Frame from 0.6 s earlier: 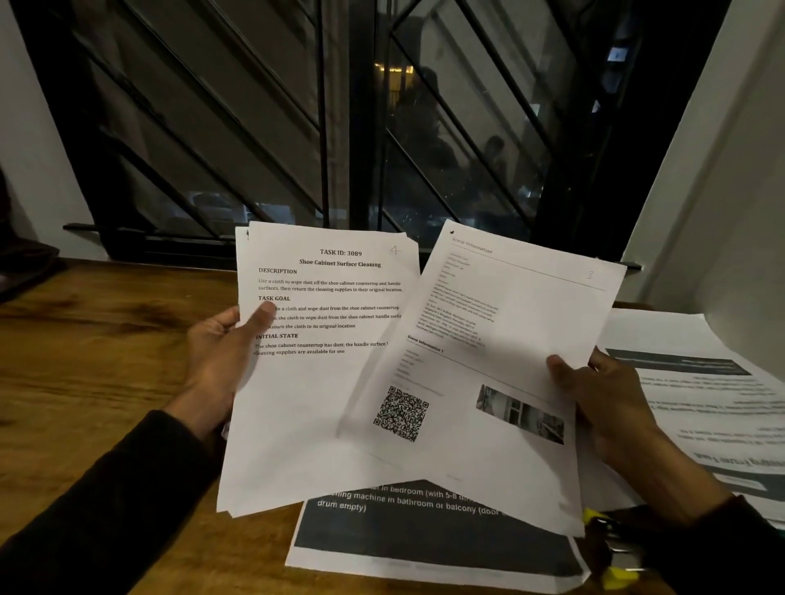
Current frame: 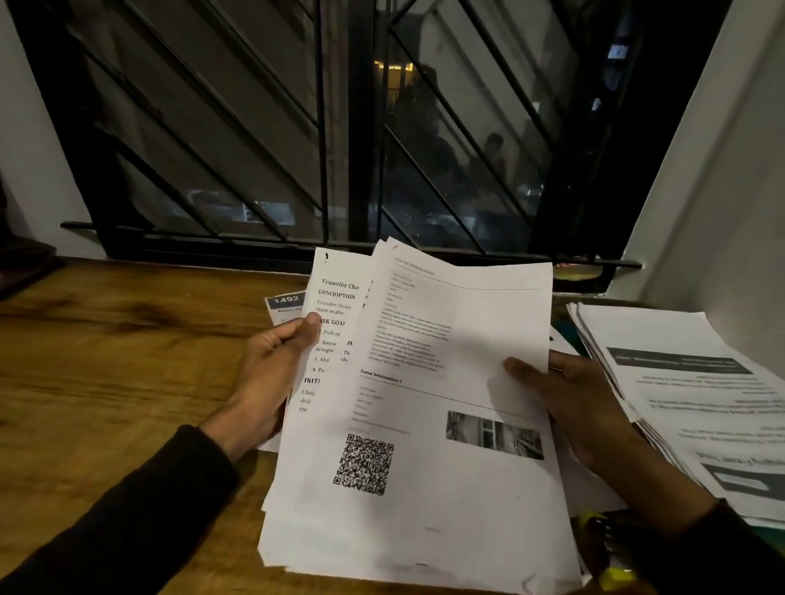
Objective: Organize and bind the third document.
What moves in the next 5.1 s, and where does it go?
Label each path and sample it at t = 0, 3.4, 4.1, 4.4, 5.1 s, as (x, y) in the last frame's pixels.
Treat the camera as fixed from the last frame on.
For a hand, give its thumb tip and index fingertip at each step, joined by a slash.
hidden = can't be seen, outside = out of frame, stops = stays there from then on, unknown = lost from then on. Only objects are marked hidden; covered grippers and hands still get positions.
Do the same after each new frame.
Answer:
MULTI-ROOM laundry instruction sheet: hidden (522, 314) (371, 411) (297, 370) (300, 374)
sheet with QR code and photo: (435, 399) (195, 311) stops
tape dispenser instruction sheet with dark bars: hidden (519, 471) (519, 471) (500, 400) (530, 366)
left hand: (317, 321)/(333, 321) (193, 278)/(206, 262) (321, 352)/(324, 325) (250, 330)/(254, 311) (252, 337)/(256, 314)
right hand: (509, 360)/(507, 356) (599, 315)/(598, 313) (460, 371)/(460, 365) (532, 405)/(571, 376) (604, 340)/(599, 339)

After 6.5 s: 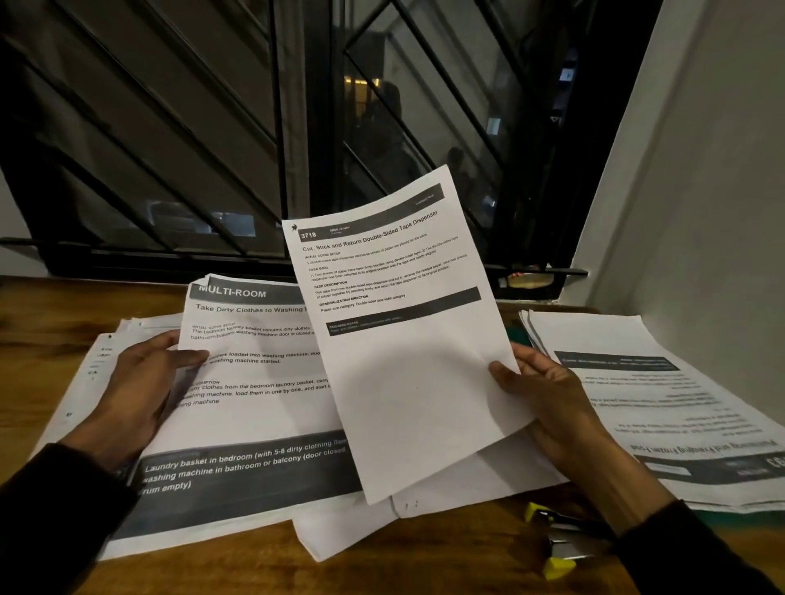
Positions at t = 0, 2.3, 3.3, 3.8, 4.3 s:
MULTI-ROOM laundry instruction sheet: (245, 399) (93, 297) (133, 307) (117, 305) (158, 353)
sheet with QR code and photo: (147, 329) (147, 329) (235, 405) (282, 352) (264, 360)
left hand: (210, 359)/(215, 334) (57, 334)/(74, 334) (113, 336)/(135, 323) (96, 328)/(115, 321) (132, 319)/(134, 307)
right hand: (494, 365)/(494, 346) (229, 479)/(263, 476) (317, 374)/(322, 369) (364, 363)/(359, 358) (337, 350)/(331, 346)

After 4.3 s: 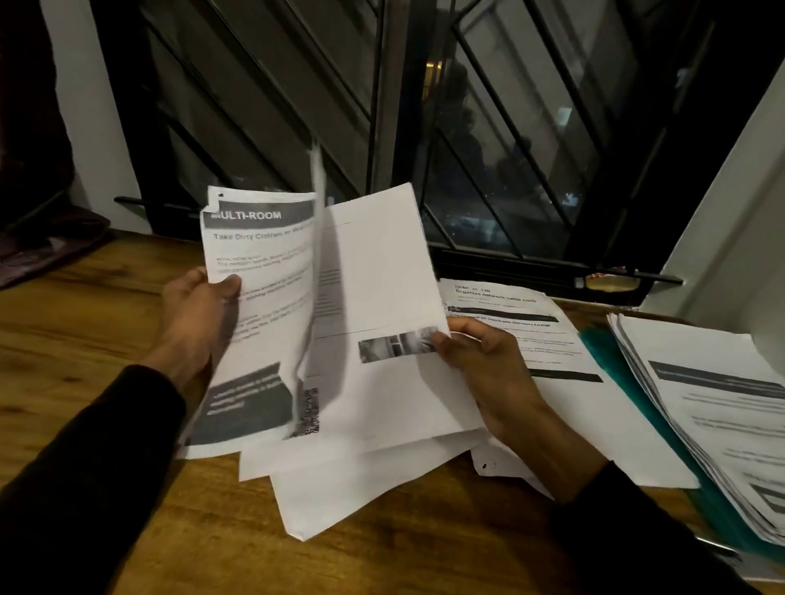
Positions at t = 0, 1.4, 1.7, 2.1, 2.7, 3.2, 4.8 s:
MULTI-ROOM laundry instruction sheet: (258, 313) (232, 289) (275, 306) (252, 296) (228, 289) (228, 289) (300, 317)
plain task sheet with bold text paragraph: (350, 488) (350, 488) (350, 488) (353, 417) (342, 393) (358, 400) (412, 348)
left hand: (239, 279)/(241, 268) (195, 278)/(199, 263) (226, 284)/(225, 266) (186, 283)/(186, 267) (179, 292)/(185, 266) (181, 289)/(184, 267) (229, 279)/(235, 260)
right hand: (432, 331)/(425, 325) (445, 344)/(452, 346) (398, 313)/(401, 316) (394, 375)/(427, 352) (413, 368)/(421, 359) (440, 377)/(436, 364) (412, 316)/(409, 321)

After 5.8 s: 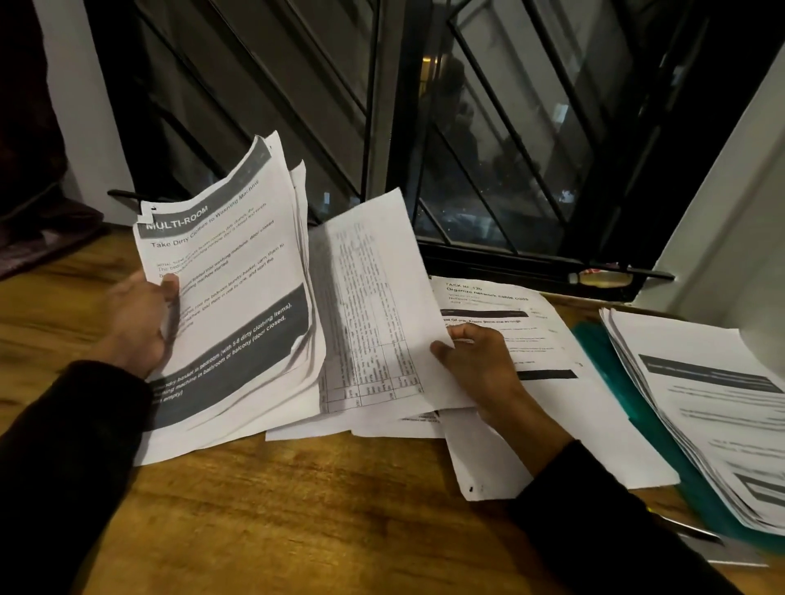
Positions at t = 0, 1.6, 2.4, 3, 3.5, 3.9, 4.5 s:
MULTI-ROOM laundry instruction sheet: (227, 301) (260, 321) (267, 319) (273, 323) (273, 323) (286, 326) (376, 385)
aroma stone instruction sheet with dark bars: (558, 395) (523, 386) (457, 352) (456, 360) (455, 376) (467, 385) (543, 468)
left hand: (172, 287)/(170, 279) (226, 284)/(236, 271) (220, 274)/(232, 258) (221, 272)/(226, 251) (225, 272)/(229, 248) (237, 277)/(252, 258) (315, 315)/(324, 297)
right hand: (433, 339)/(432, 339) (559, 356)/(565, 348) (519, 351)/(517, 333) (506, 353)/(506, 333) (497, 363)/(495, 347) (499, 366)/(494, 346) (498, 356)/(486, 359)

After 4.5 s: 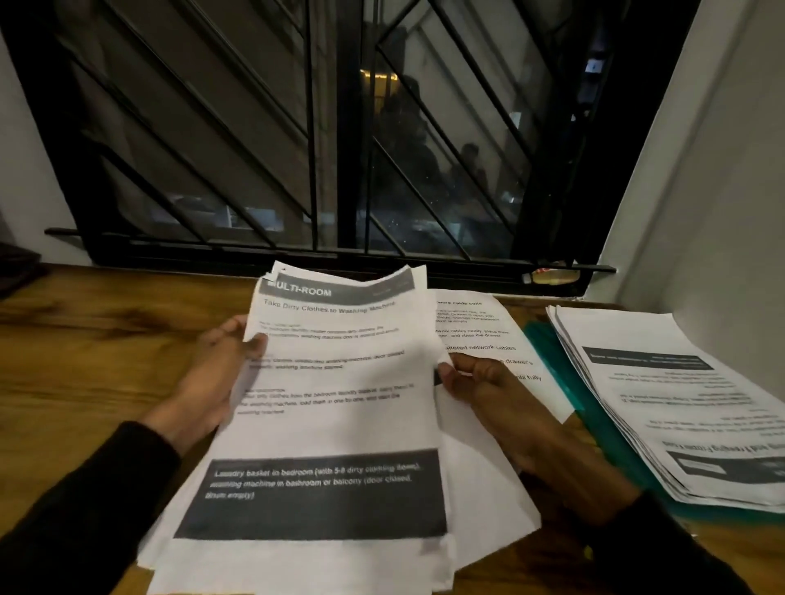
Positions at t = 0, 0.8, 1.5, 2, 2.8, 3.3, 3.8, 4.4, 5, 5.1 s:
MULTI-ROOM laundry instruction sheet: (334, 405) (414, 253) (435, 228) (429, 232) (435, 264) (416, 367) (417, 363) stops
left hand: (265, 341)/(273, 322) (339, 228)/(359, 242) (366, 230)/(367, 227) (365, 214)/(372, 223) (376, 278)/(380, 284) (360, 346)/(366, 334) (353, 343)/(360, 327) stops
right hand: (443, 364)/(430, 368) (499, 228)/(495, 218) (543, 188)/(542, 187) (524, 216)/(528, 198) (526, 276)/(510, 262) (484, 356)/(487, 352) (490, 352)/(503, 341) (495, 349)/(502, 354) (495, 343)/(507, 347) (498, 343)/(503, 347)

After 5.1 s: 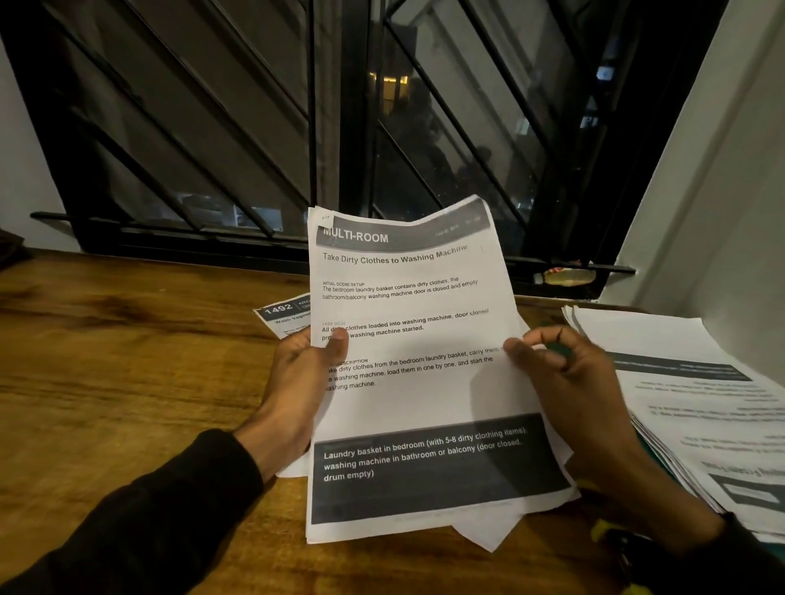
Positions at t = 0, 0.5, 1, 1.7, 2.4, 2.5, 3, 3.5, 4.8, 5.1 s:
MULTI-ROOM laundry instruction sheet: (420, 358) (425, 358) (369, 377) (370, 378) (370, 383) (370, 382) (371, 382) (315, 384) (311, 423) (313, 422)
sheet with QR code and photo: hidden hidden hidden hidden hidden hidden hidden (438, 323) (456, 357) (454, 351)
tape dispenser instruction sheet with dark bars: hidden hidden (450, 318) (462, 361) (462, 363) (459, 362) (460, 362) (368, 377) (373, 384) (372, 383)
left hand: (347, 336)/(358, 324) (345, 332)/(349, 301) (342, 319)/(372, 318) (347, 323)/(352, 308) (346, 325)/(350, 310) (344, 326)/(349, 311) (345, 326)/(350, 311) (323, 304)/(355, 308) (343, 321)/(348, 311) (345, 323)/(351, 311)
right hand: (510, 343)/(516, 348) (496, 349)/(497, 305) (380, 470)/(402, 344) (509, 353)/(514, 336) (507, 353)/(514, 356) (506, 352)/(513, 354) (512, 348)/(518, 353) (387, 478)/(368, 387) (502, 355)/(513, 356) (499, 337)/(500, 352)

